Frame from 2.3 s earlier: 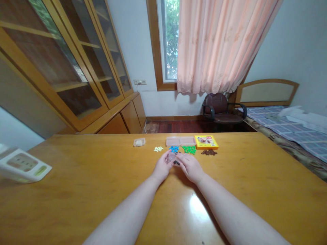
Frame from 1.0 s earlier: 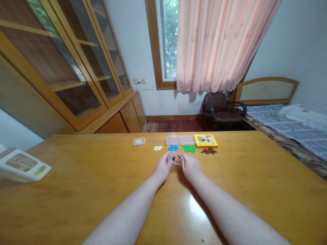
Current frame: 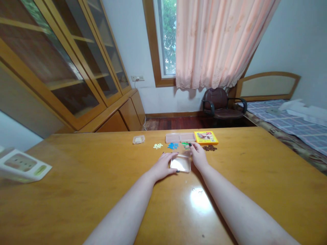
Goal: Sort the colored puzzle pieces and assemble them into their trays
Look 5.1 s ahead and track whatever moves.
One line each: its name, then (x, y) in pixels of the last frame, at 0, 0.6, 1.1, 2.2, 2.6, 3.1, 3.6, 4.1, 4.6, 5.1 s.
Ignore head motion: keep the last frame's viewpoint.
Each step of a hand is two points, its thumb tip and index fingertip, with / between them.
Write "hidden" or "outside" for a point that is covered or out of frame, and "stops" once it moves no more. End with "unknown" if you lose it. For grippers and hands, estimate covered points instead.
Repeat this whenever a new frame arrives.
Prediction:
clear plastic box with hinged lid: (180, 163) (175, 157) (175, 157) (175, 157) (175, 157) (176, 157) (175, 156) stops
pile of pale yellow puzzle pieces: (158, 146) (158, 147) hidden (156, 154) (157, 157) (158, 161) (159, 166) (168, 169) (179, 173) hidden
left hand: (177, 172)/(179, 154) (161, 149)/(162, 145) (162, 157)/(163, 147) (159, 144)/(155, 137) (161, 162)/(164, 152) (168, 183)/(168, 165) (160, 167)/(161, 155) (181, 194)/(186, 174) (181, 204)/(188, 179) (187, 191)/(190, 169)
right hand: (190, 145)/(188, 145) (181, 154)/(181, 158) (182, 154)/(181, 157) (180, 155)/(181, 159) (180, 155)/(181, 159) (180, 157)/(180, 159) (180, 155)/(180, 159) (181, 152)/(180, 157) (186, 148)/(182, 151) (189, 147)/(185, 150)

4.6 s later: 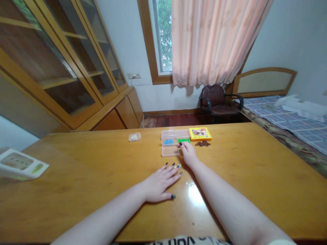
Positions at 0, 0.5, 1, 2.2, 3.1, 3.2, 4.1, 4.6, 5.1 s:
pile of pale yellow puzzle pieces: (174, 168) hidden hidden (167, 161) stops
left hand: (174, 196)/(182, 173) (181, 184)/(185, 164) (175, 180)/(180, 163) (162, 156)/(162, 157) (162, 160)/(163, 161) (162, 158)/(163, 159) (164, 161)/(165, 161) stops
right hand: (181, 144)/(177, 147) (184, 143)/(179, 146) (184, 143)/(180, 147) (174, 154)/(174, 156) (176, 158)/(175, 159) (176, 156)/(174, 157) (177, 159)/(174, 158) (167, 166)/(168, 167) (169, 162)/(169, 163)

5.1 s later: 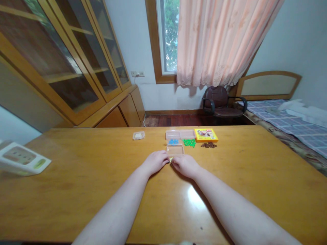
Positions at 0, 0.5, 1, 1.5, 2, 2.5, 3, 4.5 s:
left hand: (169, 161)/(169, 162) (168, 160)/(168, 160) (168, 161)/(168, 161) (168, 158)/(169, 158) (168, 160)/(168, 160) (167, 155)/(168, 155) (153, 164)/(153, 163) (170, 163)/(175, 162)
right hand: (174, 162)/(174, 163) (177, 158)/(176, 159) (177, 158)/(178, 163) (183, 150)/(181, 154) (182, 162)/(179, 161) (181, 161)/(180, 163) (184, 150)/(182, 148) (182, 154)/(180, 153)

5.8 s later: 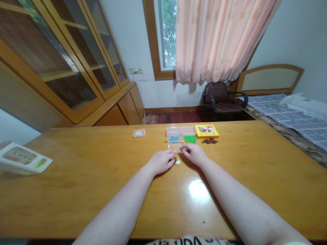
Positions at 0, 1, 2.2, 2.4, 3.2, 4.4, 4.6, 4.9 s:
left hand: (174, 161)/(176, 160) (175, 159)/(176, 159) (168, 148)/(169, 148) (166, 149)/(167, 149) (169, 161)/(170, 161) stops
right hand: (183, 150)/(181, 150) (182, 160)/(178, 161) (182, 158)/(181, 160) (182, 157)/(182, 159) (181, 159)/(179, 159) (179, 160)/(176, 161) (179, 159)/(177, 160) (182, 150)/(181, 149)

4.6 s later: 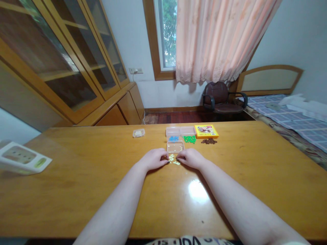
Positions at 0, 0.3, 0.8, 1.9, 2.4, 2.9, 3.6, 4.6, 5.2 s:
left hand: (168, 161)/(168, 161) (168, 159)/(168, 159) (167, 159)/(171, 158) (169, 163)/(172, 163) (170, 162)/(171, 163) (171, 160)/(172, 159) (169, 153)/(170, 152) (169, 159)/(171, 159) (169, 160)/(171, 159)
right hand: (178, 159)/(176, 160) (182, 150)/(180, 149) (179, 158)/(174, 156) (183, 148)/(181, 146) (178, 161)/(174, 162) (177, 161)/(176, 162) (177, 162)/(175, 162) (177, 165)/(174, 165) (176, 165)/(175, 165)

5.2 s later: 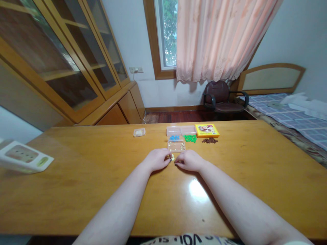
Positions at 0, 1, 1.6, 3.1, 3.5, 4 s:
left hand: (169, 160)/(172, 158) (169, 161)/(171, 160) (171, 162)/(171, 163) (169, 160)/(170, 160) (166, 151)/(167, 149) (166, 157)/(165, 158)
right hand: (177, 164)/(175, 164) (184, 162)/(181, 160) (183, 152)/(182, 153) (179, 156)/(177, 155) (179, 157)/(177, 158) (180, 156)/(180, 157)

